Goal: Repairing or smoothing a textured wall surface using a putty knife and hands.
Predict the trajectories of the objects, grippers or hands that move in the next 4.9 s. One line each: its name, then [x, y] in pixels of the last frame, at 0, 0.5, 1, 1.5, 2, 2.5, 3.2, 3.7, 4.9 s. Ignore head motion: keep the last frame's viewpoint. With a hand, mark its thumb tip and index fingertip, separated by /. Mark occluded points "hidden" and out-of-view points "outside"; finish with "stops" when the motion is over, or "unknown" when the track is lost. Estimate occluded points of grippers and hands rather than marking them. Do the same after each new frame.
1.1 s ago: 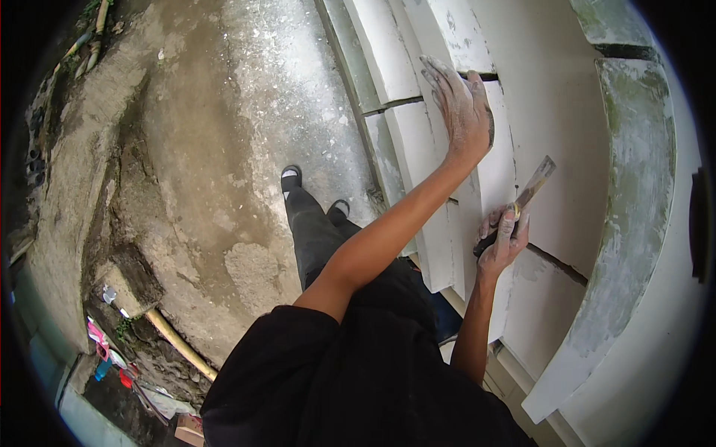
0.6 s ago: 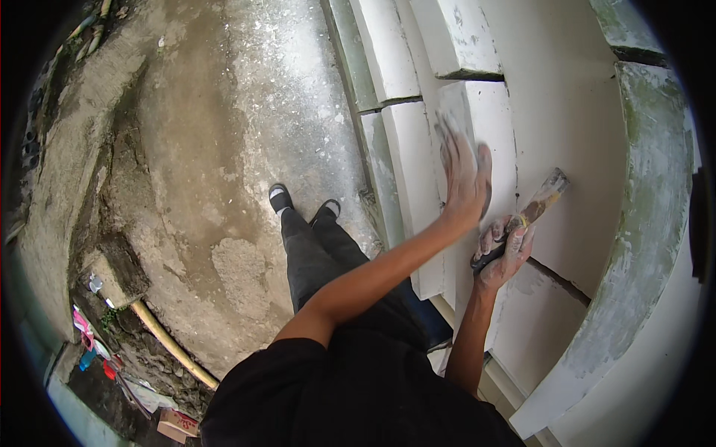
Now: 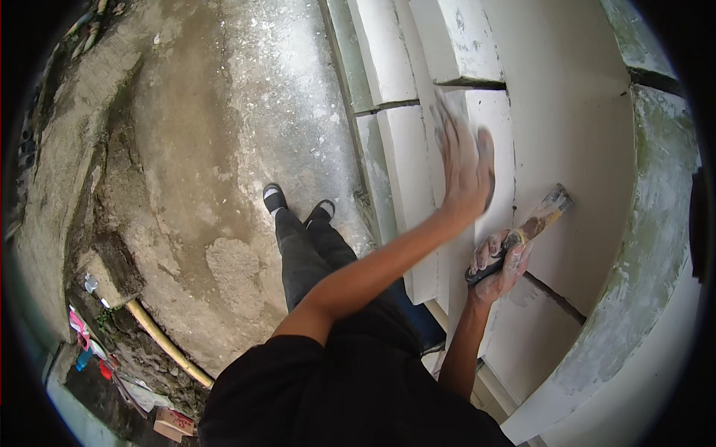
putty knife with black handle: [520, 235] [518, 233] [514, 226] [512, 224] [514, 228] [513, 231] [518, 233] [519, 238] [472, 250]
small white piece of sandpaper: hidden hidden [382, 140] [413, 121] hidden hidden hidden hidden hidden
left hand: [477, 121]/[446, 87] [478, 169]/[449, 134] [372, 106]/[380, 103] [422, 101]/[409, 84] [490, 166]/[453, 119] [451, 82]/[426, 65] [482, 99]/[440, 62] [494, 163]/[464, 121] [431, 264]/[457, 234]
right hand: [520, 242]/[510, 235] [516, 240]/[506, 235] [508, 231]/[511, 205] [507, 227]/[509, 204] [510, 233]/[506, 215] [508, 238]/[504, 223] [516, 244]/[508, 230] [518, 249]/[509, 239] [467, 285]/[476, 267]

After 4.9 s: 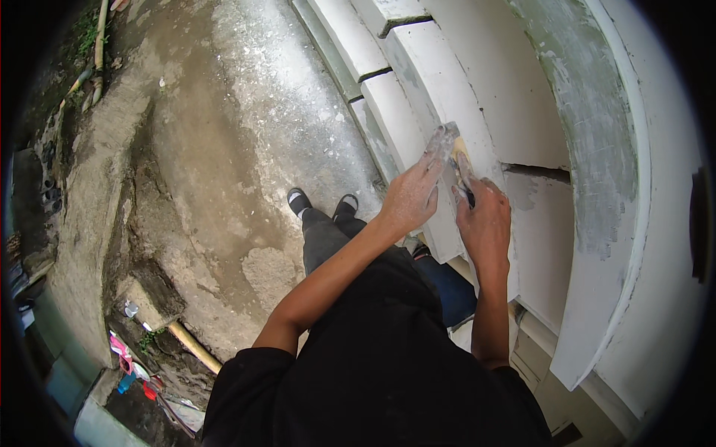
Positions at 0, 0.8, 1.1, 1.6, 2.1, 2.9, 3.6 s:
putty knife with black handle: [461, 163] [458, 174] [455, 157] [462, 147] [465, 153] [452, 132] [460, 146]
left hand: [429, 190]/[442, 152] [421, 183]/[441, 134] [418, 163]/[444, 113] [425, 157]/[443, 108] [431, 165]/[446, 118] [420, 145]/[433, 92] [429, 157]/[440, 106]
right hand: [466, 198]/[470, 178] [460, 202]/[470, 172] [458, 179]/[462, 157] [466, 167]/[468, 145] [470, 167]/[468, 146] [461, 152]/[461, 132] [470, 167]/[462, 153]

